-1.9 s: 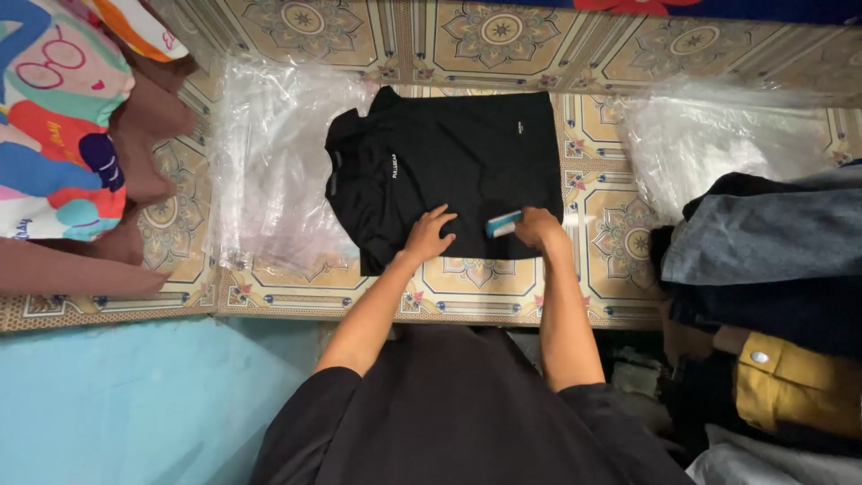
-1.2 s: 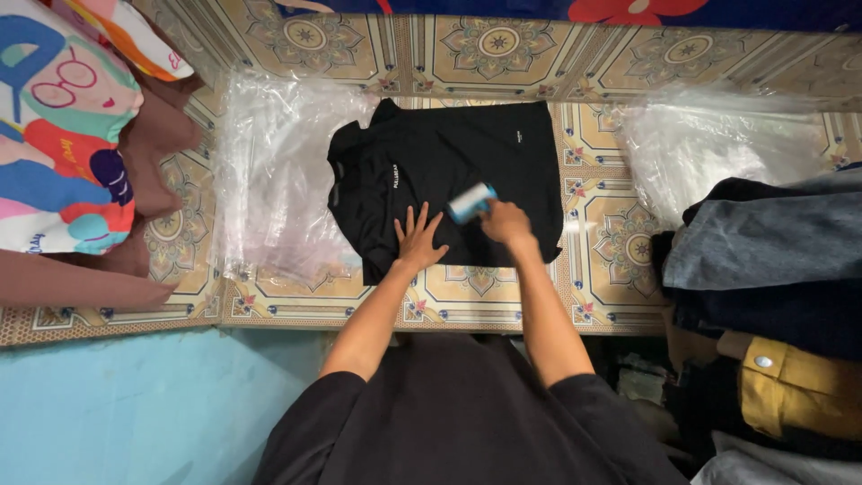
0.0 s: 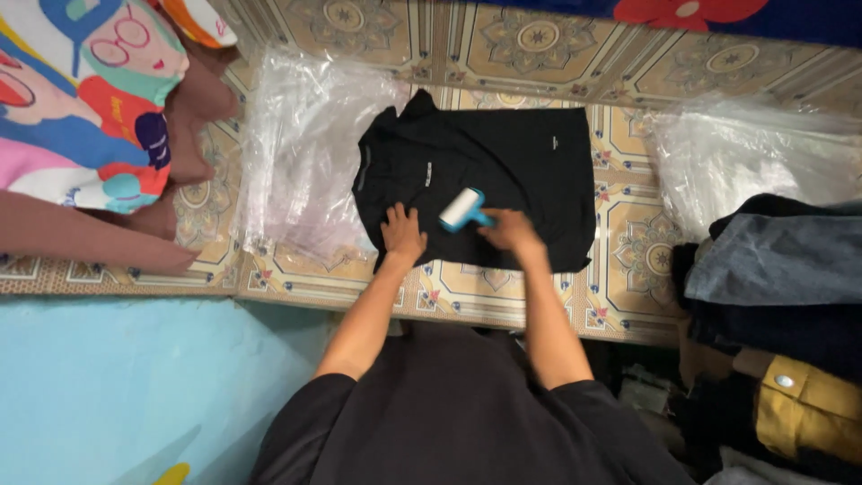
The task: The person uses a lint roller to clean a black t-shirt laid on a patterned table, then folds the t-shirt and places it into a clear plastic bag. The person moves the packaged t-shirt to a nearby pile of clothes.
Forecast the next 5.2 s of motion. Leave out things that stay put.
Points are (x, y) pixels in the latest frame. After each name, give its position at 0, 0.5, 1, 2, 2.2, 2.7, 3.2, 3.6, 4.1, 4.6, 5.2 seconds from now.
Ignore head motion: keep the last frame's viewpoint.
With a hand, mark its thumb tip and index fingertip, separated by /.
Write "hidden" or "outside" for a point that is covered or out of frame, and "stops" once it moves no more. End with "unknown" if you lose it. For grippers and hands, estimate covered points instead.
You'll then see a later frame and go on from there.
black t-shirt: (478, 185) (478, 185) (490, 188) (486, 191) (487, 193) (483, 192) (486, 192) (486, 189) (479, 207) (482, 206) (478, 215)
blue and white lint roller: (466, 210) (434, 185) (507, 195) (467, 219) (398, 201) (495, 223) (445, 235) (568, 192) (541, 219) (579, 172) (563, 165)
left hand: (426, 235)/(413, 210) (417, 236)/(406, 219) (424, 223)/(420, 188) (377, 200)/(386, 182) (364, 190)/(372, 172) (380, 208)/(391, 194) (402, 199)/(412, 188) (467, 244)/(470, 210) (456, 249)/(443, 219) (484, 281)/(495, 227) (472, 240)/(477, 205)
right hand: (482, 229)/(481, 213) (452, 209)/(451, 187) (524, 220)/(525, 198) (491, 217)/(473, 207) (424, 213)/(408, 196) (529, 224)/(509, 212) (478, 236)/(459, 222) (585, 223)/(592, 200) (544, 253)/(556, 238) (574, 194)/(585, 179) (560, 183)/(570, 168)

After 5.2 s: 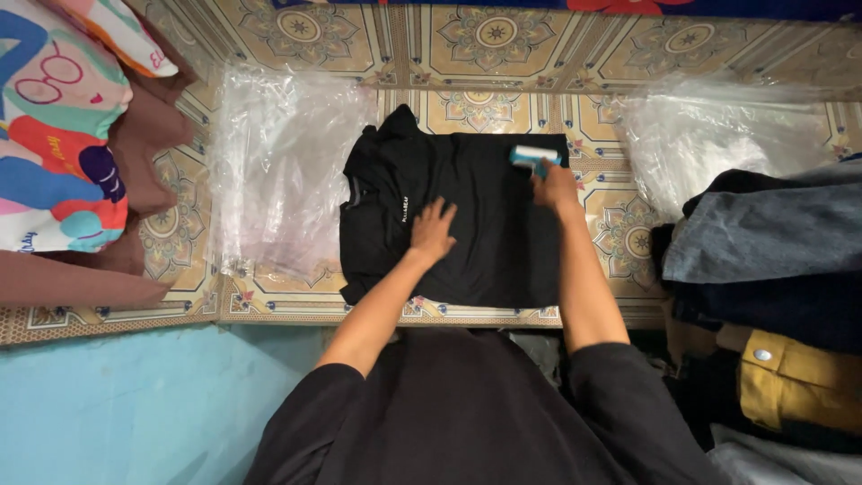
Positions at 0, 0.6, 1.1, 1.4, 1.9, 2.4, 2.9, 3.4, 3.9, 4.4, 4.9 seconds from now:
black t-shirt: (457, 216) (457, 216) (455, 215) (462, 220) (466, 226) (463, 228) (465, 228) (460, 223) (466, 244) stops
blue and white lint roller: (536, 159) (507, 159) (470, 149) (491, 170) (457, 196) (460, 214) (389, 179) (466, 165) (493, 206) (432, 183) (451, 199)
left hand: (453, 241)/(455, 206) (438, 236)/(426, 193) (439, 233)/(425, 193) (437, 234)/(421, 201) (417, 231)/(394, 201) (394, 229)/(384, 212) (395, 240)/(391, 222) (404, 216)/(407, 190) (419, 222)/(421, 210) (414, 188)/(394, 189) (413, 189)/(415, 188)
right hand: (534, 177)/(543, 161) (506, 174)/(511, 158) (471, 185)/(475, 158) (505, 211)/(503, 181) (474, 217)/(463, 195) (488, 214)/(471, 201) (423, 209)/(403, 177) (496, 192)/(492, 169) (524, 241)/(521, 217) (463, 214)/(459, 194) (479, 230)/(477, 211)

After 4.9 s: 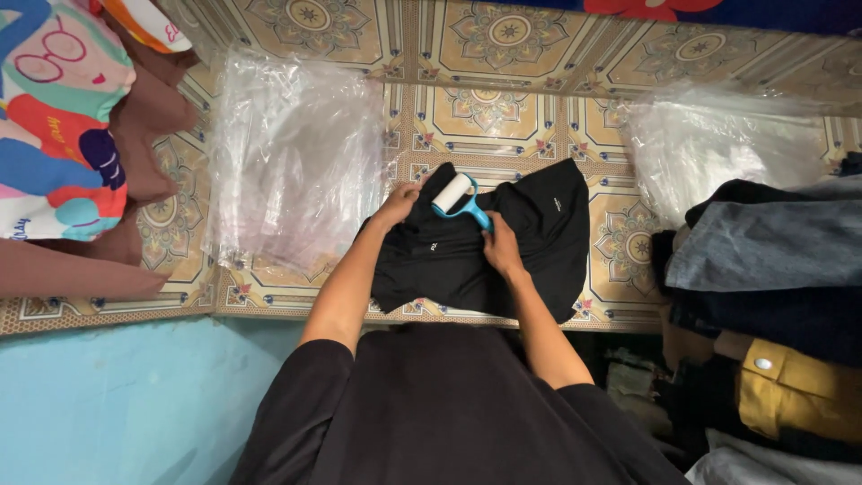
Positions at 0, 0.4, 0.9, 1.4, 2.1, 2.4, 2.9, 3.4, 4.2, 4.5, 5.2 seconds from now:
black t-shirt: (471, 247) (474, 247) (473, 248) (473, 244) (470, 244) (474, 249) (471, 258) (513, 124) (468, 156) (469, 159) (480, 172)
blue and white lint roller: (458, 198) (477, 205) (473, 208) (452, 203) (480, 175) (523, 195) (543, 186) (689, 59) (516, 183) (502, 196) (543, 197)
left hand: (418, 187)/(420, 185) (420, 178)/(436, 165) (420, 220)/(410, 193) (386, 206)/(386, 198) (409, 205)/(415, 190) (420, 234)/(424, 198) (410, 223)/(404, 210) (381, 79)/(390, 42) (430, 228)/(426, 207) (424, 234)/(429, 220) (440, 234)/(431, 199)
right hand: (485, 231)/(483, 212) (499, 239)/(501, 219) (492, 232)/(486, 207) (470, 218)/(466, 201) (494, 195)/(508, 176) (542, 211)/(550, 185) (556, 218)/(561, 201) (648, 110)/(670, 107) (510, 207)/(526, 194) (499, 218)/(515, 203) (537, 223)/(552, 215)

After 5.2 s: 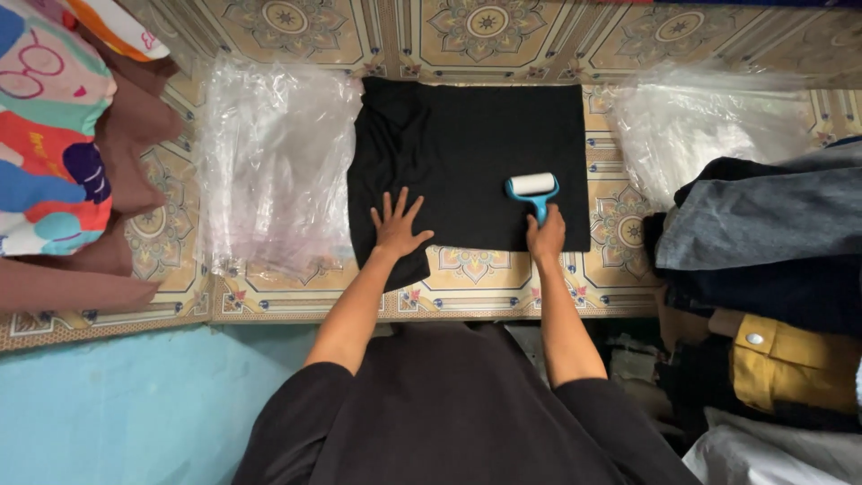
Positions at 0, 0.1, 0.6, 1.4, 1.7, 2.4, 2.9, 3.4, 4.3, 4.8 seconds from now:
blue and white lint roller: (533, 190) (541, 202) (558, 199) (506, 174) (506, 233) (474, 220) (460, 195) (467, 219) (359, 192) (425, 211)
left hand: (432, 233)/(421, 198) (429, 234)/(417, 198) (462, 247)/(462, 214) (462, 248)/(460, 214) (456, 244)/(455, 211) (417, 230)/(410, 208) (414, 230)/(407, 207) (407, 238)/(393, 213) (369, 246)/(367, 240) (356, 244)/(361, 237)
right hand: (529, 216)/(544, 207) (538, 228)/(551, 221) (563, 211)/(570, 199) (508, 203)/(516, 179) (522, 238)/(520, 217) (488, 225)/(484, 212) (484, 229)/(481, 207) (497, 224)/(485, 210) (386, 212)/(371, 191) (461, 204)/(435, 198)

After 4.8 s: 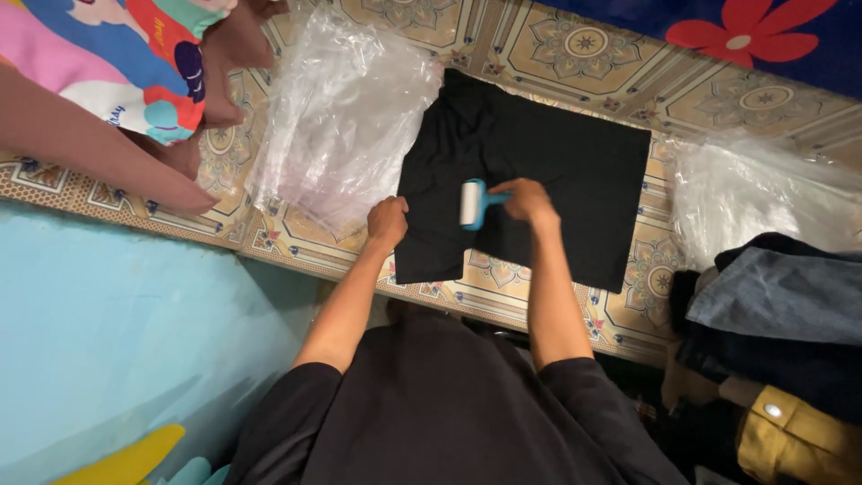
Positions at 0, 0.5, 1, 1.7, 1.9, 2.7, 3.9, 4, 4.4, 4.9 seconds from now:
black t-shirt: (521, 185) (524, 184) (528, 184) (516, 189) (519, 188) (512, 214) stops
blue and white lint roller: (477, 203) (483, 219) (493, 188) (578, 193) (577, 198) (563, 175) (592, 190) (587, 213) (627, 196) (590, 197)
left hand: (399, 217)/(405, 212) (430, 216)/(435, 207) (453, 238)/(461, 225) (473, 230)/(476, 217) (475, 234)/(478, 203) (472, 256)/(475, 206) (481, 246)/(492, 213) (481, 244)/(491, 213) (491, 234)/(502, 211) (488, 234)/(500, 213)
right hand: (513, 206)/(490, 193) (522, 221)/(503, 207) (512, 209)/(513, 196) (567, 219)/(576, 215) (565, 230)/(576, 222) (567, 199)/(568, 182) (589, 212)/(599, 196) (590, 239)/(596, 213) (618, 218)/(623, 202) (601, 210)/(605, 198)

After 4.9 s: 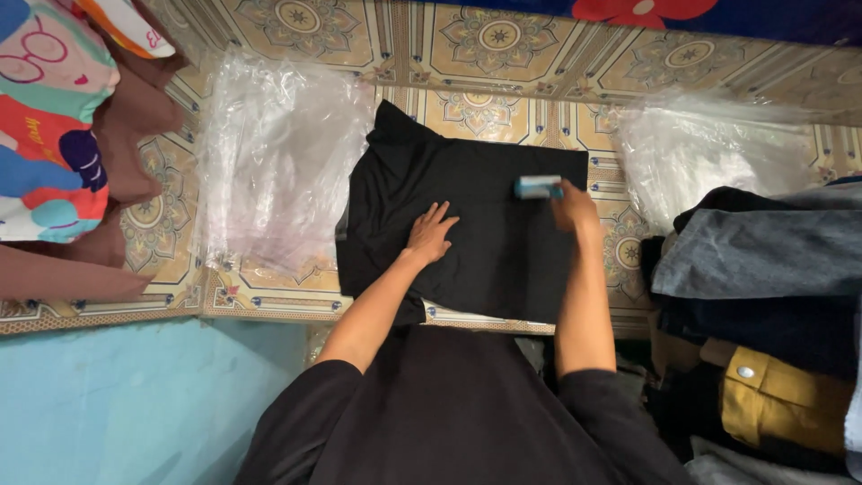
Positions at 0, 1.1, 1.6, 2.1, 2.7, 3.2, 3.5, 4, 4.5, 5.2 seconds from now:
black t-shirt: (463, 222) (460, 231) (460, 230) (460, 229) (461, 242) (460, 241) (459, 240) (465, 240) (464, 231) (462, 227)
blue and white lint roller: (540, 187) (406, 186) (428, 192) (429, 170) (433, 181) (423, 203) (394, 148) (441, 212) (452, 253) (451, 257)
left hand: (448, 244)/(456, 220) (380, 231)/(366, 209) (391, 237)/(390, 210) (400, 227)/(398, 224) (407, 234)/(401, 208) (406, 240)/(399, 217) (407, 240)/(399, 217) (399, 215)/(389, 192) (420, 223)/(419, 199) (415, 202)/(421, 199)
right hand: (552, 199)/(555, 186) (429, 196)/(414, 184) (443, 202)/(429, 188) (459, 207)/(453, 178) (444, 207)/(439, 184) (433, 200)/(431, 183) (407, 172)/(402, 146) (475, 232)/(466, 211) (482, 262)/(480, 250) (501, 200)/(506, 181)

